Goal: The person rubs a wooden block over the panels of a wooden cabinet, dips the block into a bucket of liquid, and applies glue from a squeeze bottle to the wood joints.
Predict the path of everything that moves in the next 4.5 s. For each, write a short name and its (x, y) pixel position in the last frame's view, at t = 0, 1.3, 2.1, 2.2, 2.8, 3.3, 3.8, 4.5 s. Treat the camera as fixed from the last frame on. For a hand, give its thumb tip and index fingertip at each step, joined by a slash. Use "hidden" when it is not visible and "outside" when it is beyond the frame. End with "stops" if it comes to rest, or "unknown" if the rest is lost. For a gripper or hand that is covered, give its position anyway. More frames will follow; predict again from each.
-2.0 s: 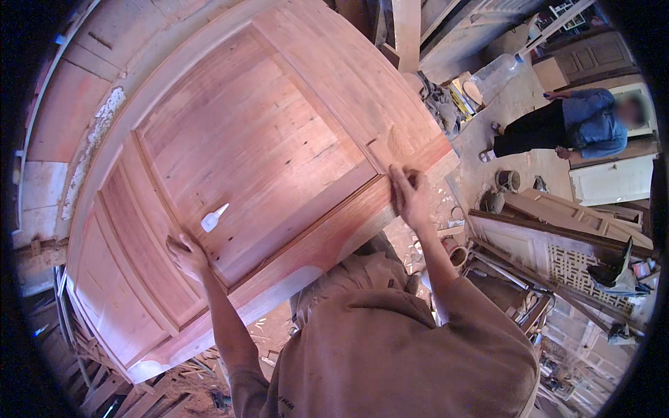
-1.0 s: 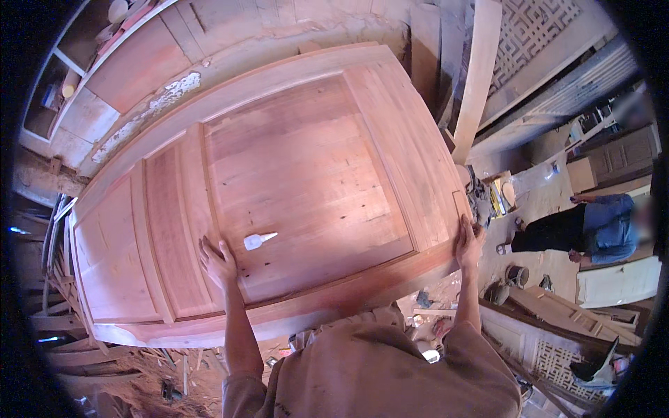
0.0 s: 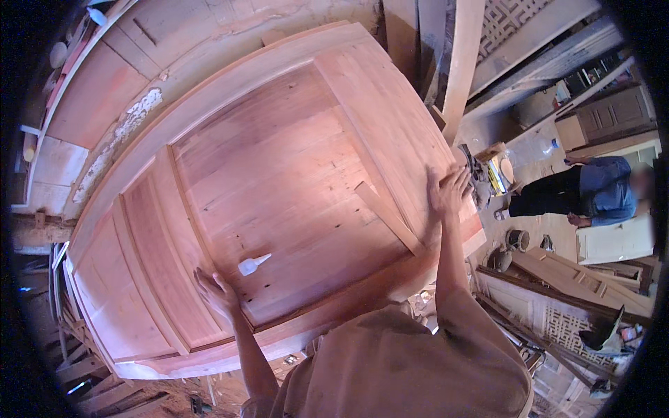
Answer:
flat wooden sanding block: (389, 217) (388, 218) (388, 136) (374, 113) (341, 57) (352, 59) (371, 58) (385, 57)
right hand: (432, 171)/(465, 169) (387, 248)/(398, 222) (410, 151)/(398, 138) (398, 125)/(387, 115) (351, 70)/(346, 61) (354, 70)/(349, 58) (371, 71)/(371, 61) (381, 67)/(381, 58)

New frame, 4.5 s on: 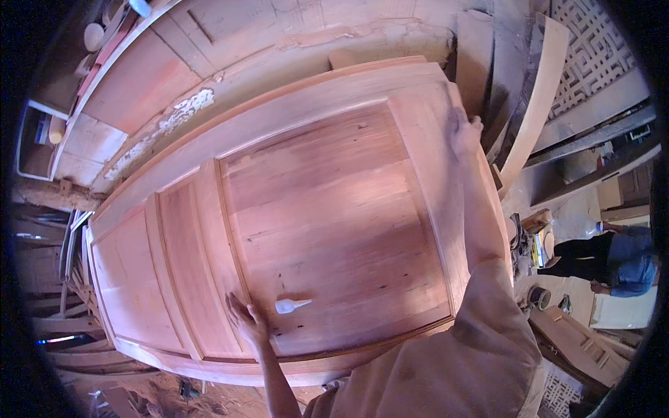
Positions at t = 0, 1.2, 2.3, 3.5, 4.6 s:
flat wooden sanding block: (458, 107) (489, 121) (410, 137) (407, 249) (407, 249)
white glue bottle with red label: (290, 305) (290, 305) (290, 305) (300, 293) (254, 344)
left hand: (249, 305)/(230, 295) (249, 303)/(231, 293) (246, 304)/(227, 296) (305, 297)/(293, 281) (243, 360)/(247, 352)
right hand: (454, 119)/(455, 108) (491, 131)/(489, 125) (427, 151)/(433, 139) (364, 303)/(368, 299) (264, 355)/(265, 347)

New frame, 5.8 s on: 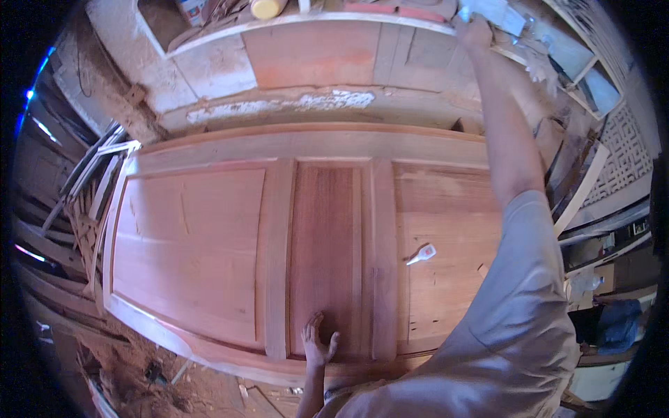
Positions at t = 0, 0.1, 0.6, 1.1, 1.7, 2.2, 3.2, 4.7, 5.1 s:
bluish-white glue bottle: (465, 14) (469, 18) (488, 144) (487, 317) (536, 332) (558, 320) (547, 326) stops
left hand: (338, 332)/(321, 318) (340, 332)/(322, 317) (337, 332)/(321, 318) (329, 325)/(316, 313) (399, 355)/(393, 348) (371, 350)/(353, 346) (362, 349)/(347, 345) (371, 350)/(356, 346) (372, 350)/(357, 346)
right hand: (455, 17)/(471, 21) (462, 17)/(477, 21) (488, 143)/(482, 142) (494, 309)/(487, 310) (540, 325)/(534, 328) (559, 320)/(553, 322) (544, 325)/(541, 325) (547, 322)/(543, 323) (546, 320)/(544, 319)

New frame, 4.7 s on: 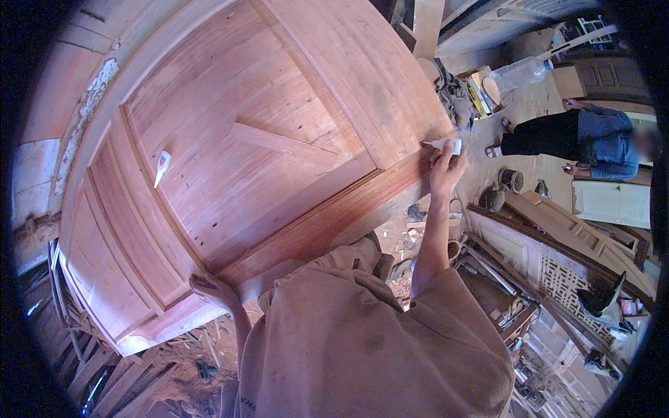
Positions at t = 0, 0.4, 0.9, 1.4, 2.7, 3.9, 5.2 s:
bluish-white glue bottle: (445, 145) (443, 141) (444, 142) (442, 140) (439, 134) (446, 140) (447, 82)
right hand: (451, 141)/(449, 144) (446, 138)/(447, 137) (449, 140)/(447, 141) (444, 136)/(445, 136) (442, 131)/(443, 130) (447, 138)/(449, 136) (458, 79)/(447, 79)

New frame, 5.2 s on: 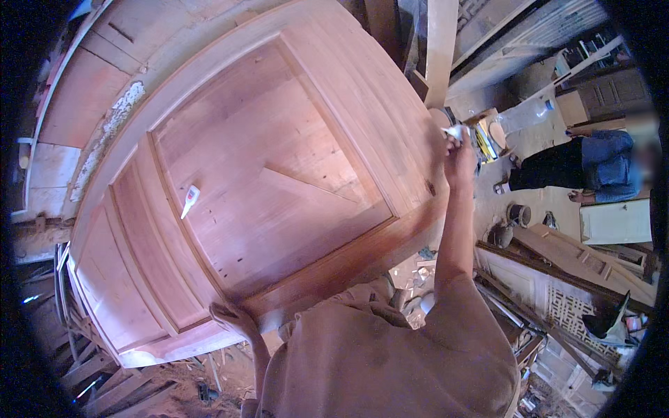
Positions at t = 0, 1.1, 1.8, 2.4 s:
bluish-white glue bottle: (455, 133) (403, 72) (403, 75) (405, 79)
right hand: (465, 129)/(455, 130) (403, 66)/(403, 71) (405, 70)/(404, 74) (407, 74)/(408, 73)

